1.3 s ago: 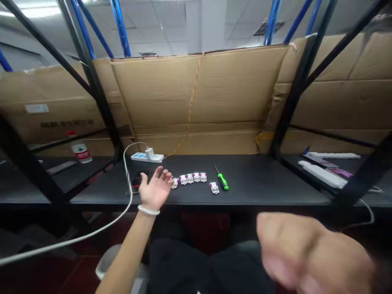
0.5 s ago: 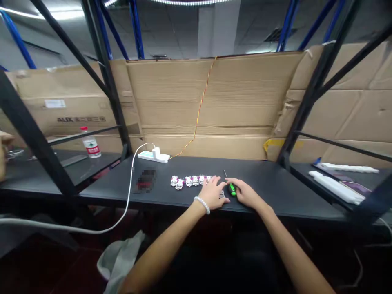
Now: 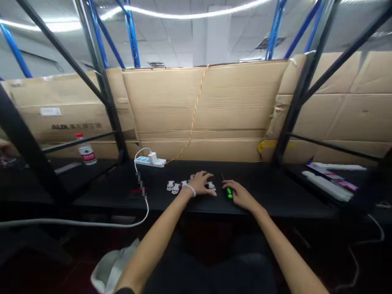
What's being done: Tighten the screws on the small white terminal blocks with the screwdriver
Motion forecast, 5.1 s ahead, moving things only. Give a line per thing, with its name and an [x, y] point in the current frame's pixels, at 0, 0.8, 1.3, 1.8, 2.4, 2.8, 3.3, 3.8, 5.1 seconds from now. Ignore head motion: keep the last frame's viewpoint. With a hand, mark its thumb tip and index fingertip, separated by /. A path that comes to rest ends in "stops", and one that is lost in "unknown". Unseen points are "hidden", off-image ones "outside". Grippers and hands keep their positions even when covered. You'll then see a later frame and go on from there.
green and black screwdriver: [228, 192] [228, 190] [226, 189] [222, 194] [219, 191] [215, 188] [214, 188] [232, 180] [237, 183]
small white terminal block: [215, 192] [214, 187] [214, 187] [214, 187] [214, 187] [213, 186] [212, 185] [212, 184] [213, 199]
left hand: [215, 196]/[213, 177] [184, 193]/[183, 178] [185, 185]/[183, 176] [208, 191]/[208, 177] [197, 190]/[200, 174] [191, 186]/[191, 177] [196, 181]/[190, 173] [210, 192]/[215, 186] [215, 207]/[216, 195]
right hand: [233, 193]/[222, 190] [234, 195]/[224, 189] [230, 194]/[223, 187] [224, 197]/[211, 183] [222, 195]/[210, 181] [218, 193]/[209, 178] [216, 191]/[208, 180] [231, 186]/[229, 180] [246, 173]/[240, 171]

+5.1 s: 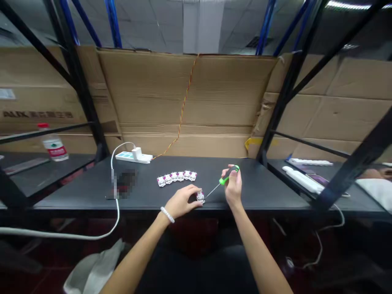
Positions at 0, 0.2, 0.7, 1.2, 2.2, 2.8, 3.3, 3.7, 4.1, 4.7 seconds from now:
green and black screwdriver: [224, 180] [223, 178] [212, 177] [204, 175] [207, 175] [204, 172] [204, 173] [205, 173] [204, 172] [211, 178]
right hand: [234, 170]/[228, 168] [232, 168]/[226, 166] [211, 168]/[214, 157] [198, 168]/[201, 158] [206, 165]/[206, 156] [206, 162]/[203, 153] [202, 164]/[202, 155] [203, 163]/[202, 154] [208, 163]/[203, 152] [212, 174]/[216, 159]

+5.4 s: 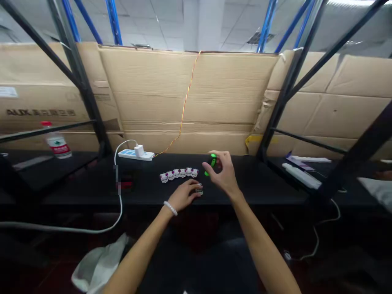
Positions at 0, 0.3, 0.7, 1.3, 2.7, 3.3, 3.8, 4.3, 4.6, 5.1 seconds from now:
green and black screwdriver: [209, 170] [209, 167] [206, 169] [206, 170] [206, 169] [215, 167] [220, 168] [220, 171] [222, 171] [225, 172]
left hand: [201, 194]/[203, 190] [201, 194]/[203, 191] [201, 194]/[204, 191] [201, 194]/[204, 191] [201, 194]/[203, 191] [199, 193]/[202, 192] [197, 188]/[199, 192] [199, 187]/[198, 189] [201, 187]/[197, 189] [197, 187]/[199, 191]
right hand: [208, 162]/[208, 153] [206, 163]/[206, 150] [209, 162]/[207, 151] [205, 162]/[204, 152] [204, 163]/[205, 148] [216, 160]/[219, 145] [223, 161]/[226, 147] [223, 163]/[226, 149] [224, 163]/[227, 150] [227, 164]/[230, 151]

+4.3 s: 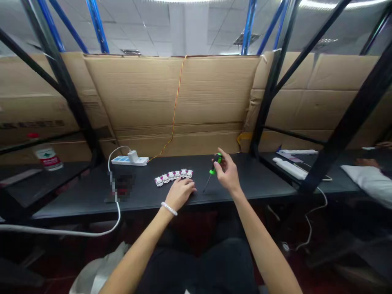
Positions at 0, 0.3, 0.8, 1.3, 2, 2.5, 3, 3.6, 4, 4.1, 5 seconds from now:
left hand: [194, 188]/[194, 190] [196, 188]/[193, 190] [192, 188]/[195, 192] [190, 182]/[192, 185] [167, 164]/[182, 171] [176, 168]/[185, 175] [189, 184]/[189, 183] [191, 193]/[198, 186] [190, 191]/[197, 183] [190, 190]/[197, 184] [191, 184]/[203, 184]
right hand: [214, 162]/[217, 149] [216, 162]/[218, 150] [218, 162]/[221, 150] [218, 164]/[221, 152] [217, 164]/[220, 153] [217, 165]/[220, 154] [217, 165]/[221, 156] [218, 167]/[223, 157] stops

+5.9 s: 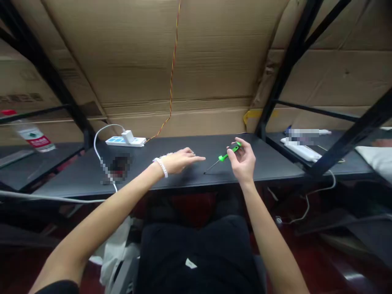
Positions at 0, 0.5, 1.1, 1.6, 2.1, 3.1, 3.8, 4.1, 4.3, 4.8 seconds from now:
green and black screwdriver: [222, 158] [224, 156] [214, 157] [196, 155] stops
left hand: [186, 164]/[205, 160] [199, 178]/[199, 164] [198, 180]/[198, 168] [199, 179]/[200, 172] [199, 179]/[201, 174] [198, 179]/[200, 169] [199, 179]/[201, 174] stops
right hand: [227, 150]/[235, 140] [231, 150]/[239, 138] [217, 150]/[223, 133] [193, 149]/[190, 135] [193, 146]/[192, 134] [193, 143]/[193, 134] [191, 143]/[194, 134] [193, 143]/[192, 134] stops

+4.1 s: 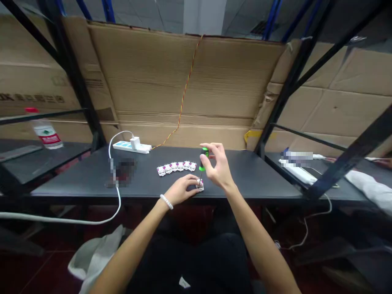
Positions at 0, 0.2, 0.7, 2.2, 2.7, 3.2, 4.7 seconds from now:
green and black screwdriver: [203, 165] [203, 164] [203, 165] [203, 162] [202, 164] [201, 165] [218, 164]
right hand: [200, 156]/[200, 147] [202, 155]/[200, 145] [201, 155]/[200, 146] [204, 155]/[200, 144] [200, 157]/[201, 143] [200, 158]/[198, 145] [223, 157]/[224, 144]

